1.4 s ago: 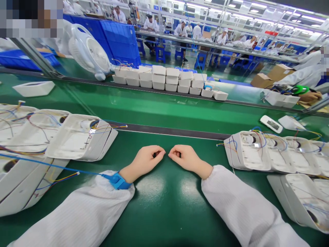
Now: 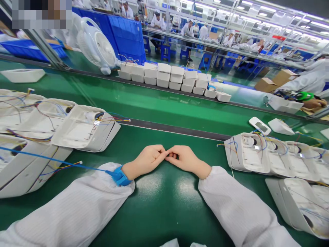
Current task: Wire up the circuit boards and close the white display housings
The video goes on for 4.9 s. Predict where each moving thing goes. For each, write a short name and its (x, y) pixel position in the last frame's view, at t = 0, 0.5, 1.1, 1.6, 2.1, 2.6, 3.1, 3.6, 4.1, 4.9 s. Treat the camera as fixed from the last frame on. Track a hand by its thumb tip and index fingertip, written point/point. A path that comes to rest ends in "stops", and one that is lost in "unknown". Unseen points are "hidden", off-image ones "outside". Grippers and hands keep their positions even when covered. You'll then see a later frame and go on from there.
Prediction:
white display panel with circuit board: (260, 126) (260, 126) (260, 126) (260, 126) (260, 126) (260, 126) (260, 126) (260, 126) (260, 126) (208, 116)
left hand: (166, 153)/(160, 165) (158, 152)/(156, 166) (157, 151)/(163, 159) (164, 148)/(167, 146) (152, 142)/(152, 143) (160, 139)/(160, 135) (153, 147)/(159, 144) (156, 148)/(164, 144) (163, 144)/(166, 141) (162, 146)/(167, 150)
right hand: (166, 159)/(165, 158) (166, 157)/(164, 156) (167, 158)/(165, 156) (167, 157)/(165, 156) (167, 157)/(165, 156) (166, 157)/(165, 156) (167, 157)/(165, 156) (167, 157)/(165, 156) (169, 153)/(167, 153) (197, 122)/(203, 119)

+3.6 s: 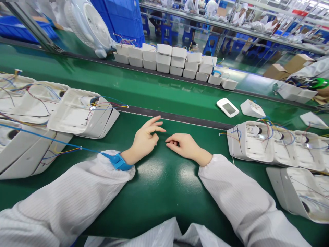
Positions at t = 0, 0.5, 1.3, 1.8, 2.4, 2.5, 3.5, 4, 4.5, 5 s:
white display panel with circuit board: (227, 108) (227, 108) (210, 103) (159, 110) (130, 124) (129, 124) (131, 126) (115, 125) (135, 179) (149, 161)
white base housing with wires: (252, 109) (252, 109) (252, 109) (252, 109) (252, 109) (252, 109) (215, 101) (179, 161) (180, 173) (180, 173)
left hand: (156, 136)/(165, 132) (163, 131)/(167, 129) (163, 134)/(167, 138) (160, 123)/(162, 116) (156, 122)/(161, 122) (156, 123)/(161, 123) (154, 126)/(164, 122) (147, 124)/(154, 115) (157, 163)/(170, 146) (158, 169)/(170, 151)
right hand: (167, 145)/(166, 144) (169, 141)/(168, 141) (200, 110)/(206, 108) (180, 116)/(184, 109) (153, 130)/(150, 125) (154, 129)/(152, 125) (203, 107)/(210, 100) (197, 149)/(198, 161) (188, 154)/(186, 155) (180, 150)/(179, 153)

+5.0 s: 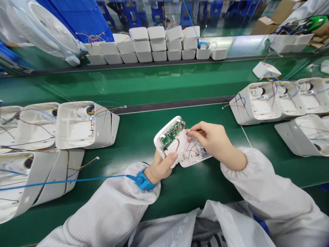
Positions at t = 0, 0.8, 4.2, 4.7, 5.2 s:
white display panel with circuit board: (171, 140) (179, 139) hidden hidden (176, 137)
right hand: (191, 131)/(190, 134) (186, 137)/(190, 142) unknown

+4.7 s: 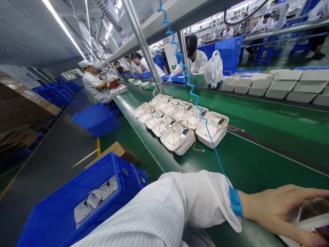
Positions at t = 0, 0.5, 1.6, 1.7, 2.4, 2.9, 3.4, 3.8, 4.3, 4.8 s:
white display panel with circuit board: hidden (320, 205) (317, 200) (318, 200) (321, 204) (321, 204) (323, 206) outside outside outside
white base housing with wires: (303, 240) (303, 240) (303, 240) (303, 240) (303, 240) (303, 240) (303, 240) (303, 240) outside outside

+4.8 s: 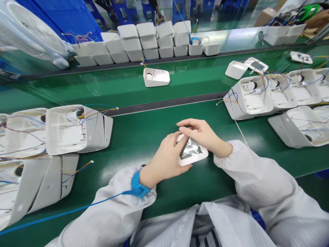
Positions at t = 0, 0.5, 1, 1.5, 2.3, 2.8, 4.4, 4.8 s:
white display panel with circuit board: (192, 149) (183, 145) (184, 148) (175, 136) (175, 130) (175, 140) (145, 81) (145, 81)
white base housing with wires: (194, 154) (177, 133) (177, 136) (176, 140) (176, 135) (170, 133) (146, 86) (146, 86)
white base housing with wires: (156, 78) (156, 78) (156, 78) (156, 78) (156, 78) (156, 78) (111, 92) (178, 103)
left hand: (192, 166)/(190, 134) (174, 137)/(177, 132) (177, 141)/(181, 136) (166, 129)/(168, 127) (161, 127)/(165, 123) (178, 140)/(166, 121) (181, 152)/(179, 152) (185, 145)/(186, 148)
right hand: (179, 129)/(177, 125) (184, 130)/(182, 122) (182, 128)/(183, 126) (181, 124)/(181, 122) (182, 124)/(180, 111) (178, 141)/(173, 126) (122, 101)/(126, 101) (181, 118)/(183, 120)

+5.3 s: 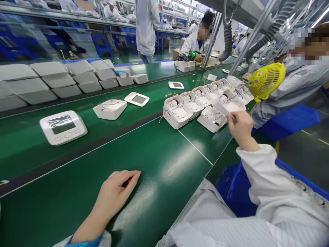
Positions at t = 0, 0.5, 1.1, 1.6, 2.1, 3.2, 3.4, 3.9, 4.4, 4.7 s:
white base housing with wires: (229, 106) (226, 104) (219, 110) (219, 110) (219, 110) (219, 110) (219, 110) (219, 110) hidden hidden
white base housing with wires: (110, 109) (110, 109) (110, 109) (68, 122) (110, 172) (114, 194) stops
white display panel with circuit board: (137, 99) (137, 99) (137, 99) (137, 99) (137, 99) (65, 212) (61, 197) (90, 185) (109, 184) (108, 186)
left hand: (140, 176)/(140, 175) (139, 176)/(141, 175) (114, 167)/(122, 169) (87, 166)/(98, 163) (113, 166)/(120, 159) (96, 196)/(85, 169) (98, 193)/(72, 170) (74, 194)/(106, 162) (103, 199)/(123, 174) (110, 196)/(125, 178)
right hand: (226, 116)/(227, 117) (225, 113)/(225, 113) (144, 140)/(138, 137) (83, 125)/(87, 125) (114, 127)/(117, 130) (113, 159)/(106, 149) (125, 146)/(128, 154) (114, 178)/(120, 179) (111, 178)/(119, 179) (112, 176)/(121, 178)

